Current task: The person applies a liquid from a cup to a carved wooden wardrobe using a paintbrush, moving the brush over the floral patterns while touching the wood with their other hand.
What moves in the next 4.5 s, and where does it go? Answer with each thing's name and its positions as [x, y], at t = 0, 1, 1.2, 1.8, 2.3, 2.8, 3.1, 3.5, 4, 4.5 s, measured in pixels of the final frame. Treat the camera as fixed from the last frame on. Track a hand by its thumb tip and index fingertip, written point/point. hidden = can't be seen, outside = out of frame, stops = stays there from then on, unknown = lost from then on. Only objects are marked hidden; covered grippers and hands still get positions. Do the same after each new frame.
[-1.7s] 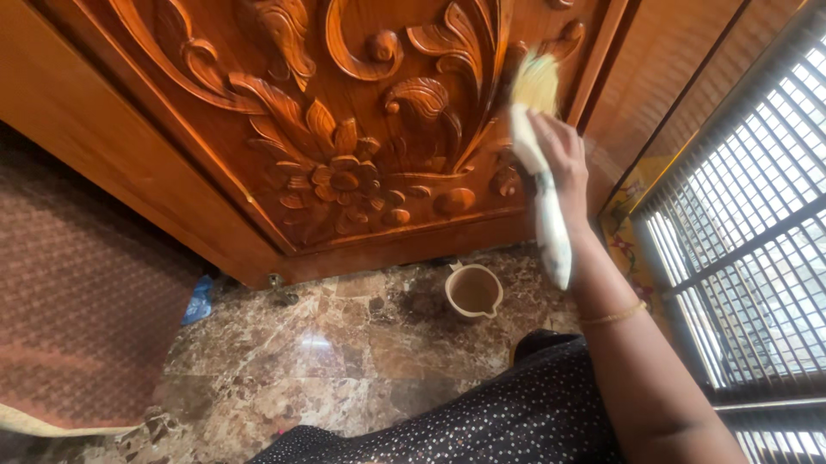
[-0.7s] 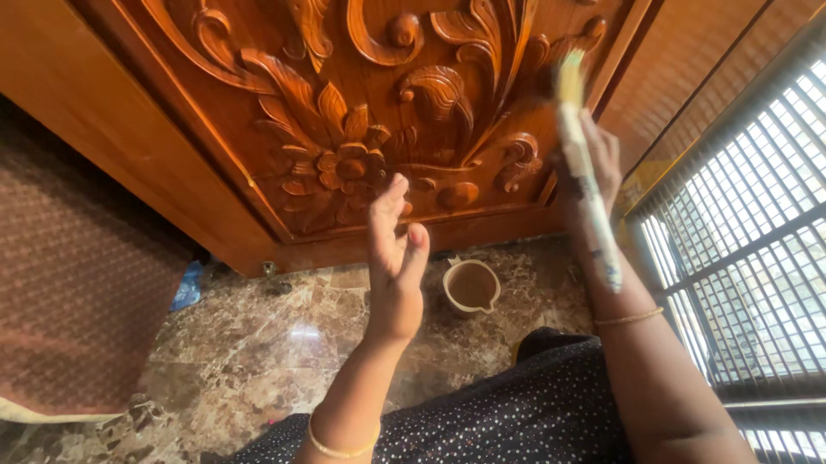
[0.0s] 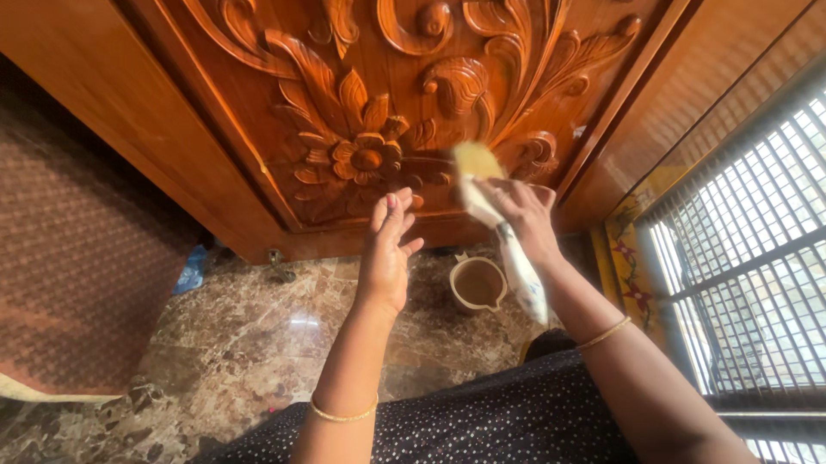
white-handled paintbrush: [497, 219] [651, 210] [655, 202] [483, 190] [508, 144] [506, 171] [443, 138] [498, 88] [386, 136] [536, 64]
left hand: [390, 202]/[407, 192] [416, 207]/[430, 204] [412, 207]/[426, 202] [367, 213]/[339, 178] [368, 235]/[344, 199] [339, 240]/[313, 196] [321, 243]/[288, 196] [306, 261]/[275, 213] [296, 261]/[261, 213] [295, 253]/[264, 205]
right hand: [499, 214]/[490, 177] [638, 182]/[637, 183] [642, 174]/[643, 174] [473, 178]/[471, 139] [482, 136]/[495, 93] [479, 158]/[504, 120] [434, 115]/[452, 84] [468, 77]/[498, 55] [370, 103]/[363, 60] [497, 40]/[537, 12]

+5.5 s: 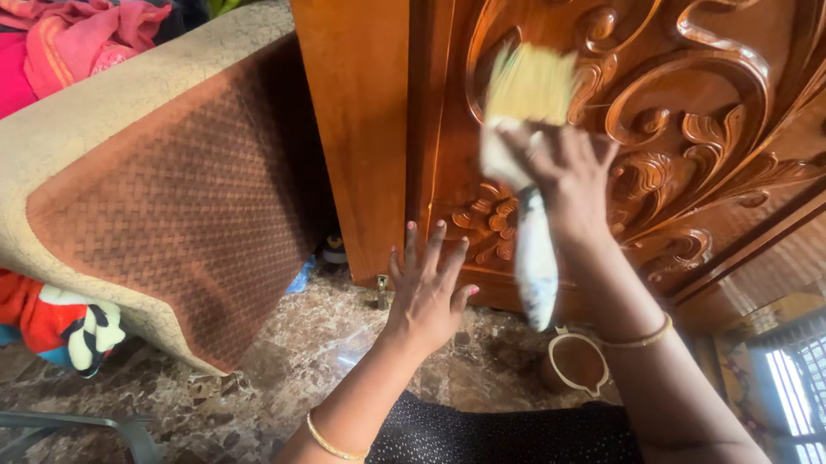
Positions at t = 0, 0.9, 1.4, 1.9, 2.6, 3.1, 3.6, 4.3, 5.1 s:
white-handled paintbrush: [524, 178] [581, 102] [526, 108] [477, 216] [438, 298] [556, 61] [492, 108] [584, 156] [580, 135]
left hand: [473, 290]/[464, 239] [473, 293]/[464, 241] [477, 293]/[465, 242] [475, 295]/[464, 240] [415, 308]/[394, 269] [427, 322]/[408, 283] [422, 330]/[410, 288] [447, 304]/[436, 251] [460, 303]/[449, 259]
right hand: [515, 171]/[509, 133] [532, 93]/[553, 60] [507, 85]/[519, 45] unknown

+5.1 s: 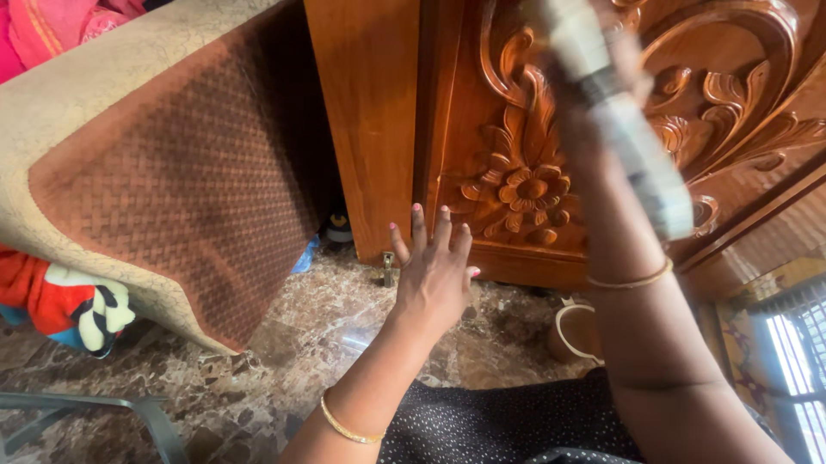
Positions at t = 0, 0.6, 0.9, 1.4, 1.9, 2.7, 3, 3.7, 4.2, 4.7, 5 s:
white-handled paintbrush: [599, 88] [537, 69] outside hidden hidden [532, 120] [680, 94] [645, 116] [559, 153] [541, 162] [723, 96]
left hand: [470, 270]/[457, 226] [471, 273]/[463, 227] [473, 273]/[463, 231] [474, 275]/[465, 235] [474, 276]/[465, 235] [475, 277]/[477, 215] [474, 279]/[473, 218] [472, 276]/[467, 224] [470, 276]/[466, 223] [474, 278]/[471, 226] [473, 282]/[470, 231]
right hand: [537, 60]/[561, 39] [502, 48]/[506, 18] outside unknown

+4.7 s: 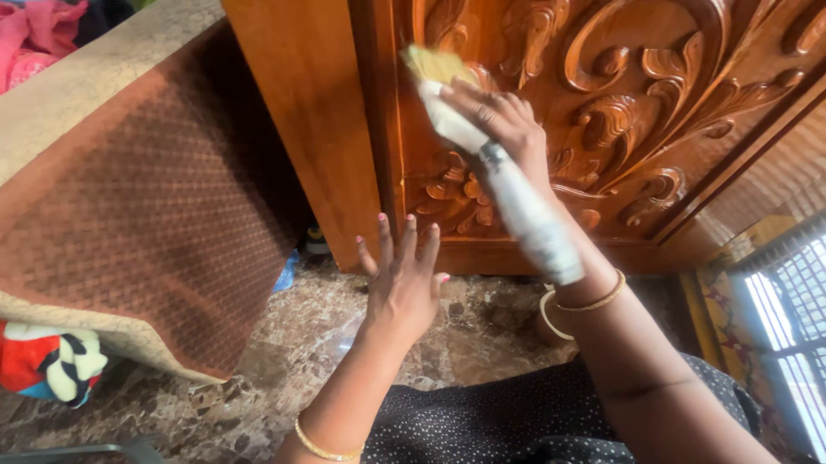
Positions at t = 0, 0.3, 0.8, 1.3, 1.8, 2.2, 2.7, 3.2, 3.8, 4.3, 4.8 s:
white-handled paintbrush: [485, 152] [647, 65] [744, 7] outside [731, 36] [641, 66] [691, 110] [674, 93] outside outside outside
left hand: [441, 277]/[430, 225] [440, 281]/[431, 229] [437, 285]/[431, 232] [435, 286]/[430, 233] [435, 284]/[430, 235] [433, 285]/[427, 236] [434, 286]/[427, 241] [447, 282]/[441, 237] [452, 284]/[446, 238] [510, 282]/[523, 223] [507, 281]/[519, 228]
right hand: [457, 127]/[459, 87] [587, 35]/outside outside outside outside [587, 43]/[621, 5] [693, 106]/[662, 95] [659, 45]/[715, 7] outside outside outside

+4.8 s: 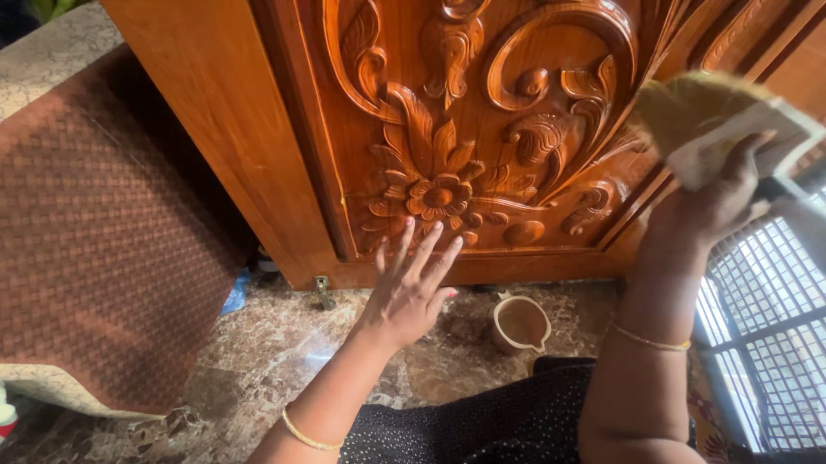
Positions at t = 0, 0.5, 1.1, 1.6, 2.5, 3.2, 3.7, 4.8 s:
white-handled paintbrush: [755, 155] [782, 50] [818, 41] outside outside outside [527, 227] [412, 147]
left hand: [455, 290]/[461, 239] [458, 295]/[466, 243] [458, 295]/[467, 240] [456, 297]/[465, 245] [457, 300]/[465, 249] [456, 296]/[465, 247] [474, 289]/[459, 235] [429, 225]/[403, 161]
right hand: [763, 131]/[764, 103] [780, 26]/outside [758, 26]/outside outside outside outside [504, 210]/[520, 180] [589, 171]/[617, 144]

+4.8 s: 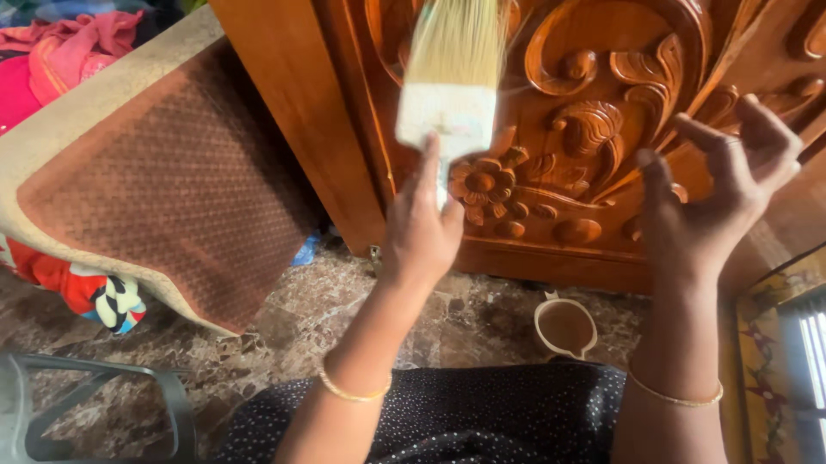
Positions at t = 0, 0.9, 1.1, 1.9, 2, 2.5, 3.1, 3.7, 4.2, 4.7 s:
white-handled paintbrush: [445, 129] [491, 210] [453, 175] [501, 110] [487, 149] [510, 215] [493, 207] [333, 195] [284, 93] [349, 251]
left hand: [456, 203]/[433, 139] [489, 279]/[480, 213] [466, 249]/[446, 184] [490, 202]/[488, 130] [481, 216]/[478, 150] [497, 261]/[491, 202] [482, 270]/[479, 205] [340, 247]/[320, 191] [302, 141]/[267, 77] [341, 280]/[349, 253]
right hand: [635, 170]/[668, 141] [695, 181]/[711, 161] [704, 182]/[725, 160] [697, 182]/[713, 166] [695, 179]/[711, 165] [696, 176]/[713, 165] [686, 164]/[695, 150] [570, 182]/[577, 170] [507, 200]/[515, 181] [499, 208]/[499, 193]

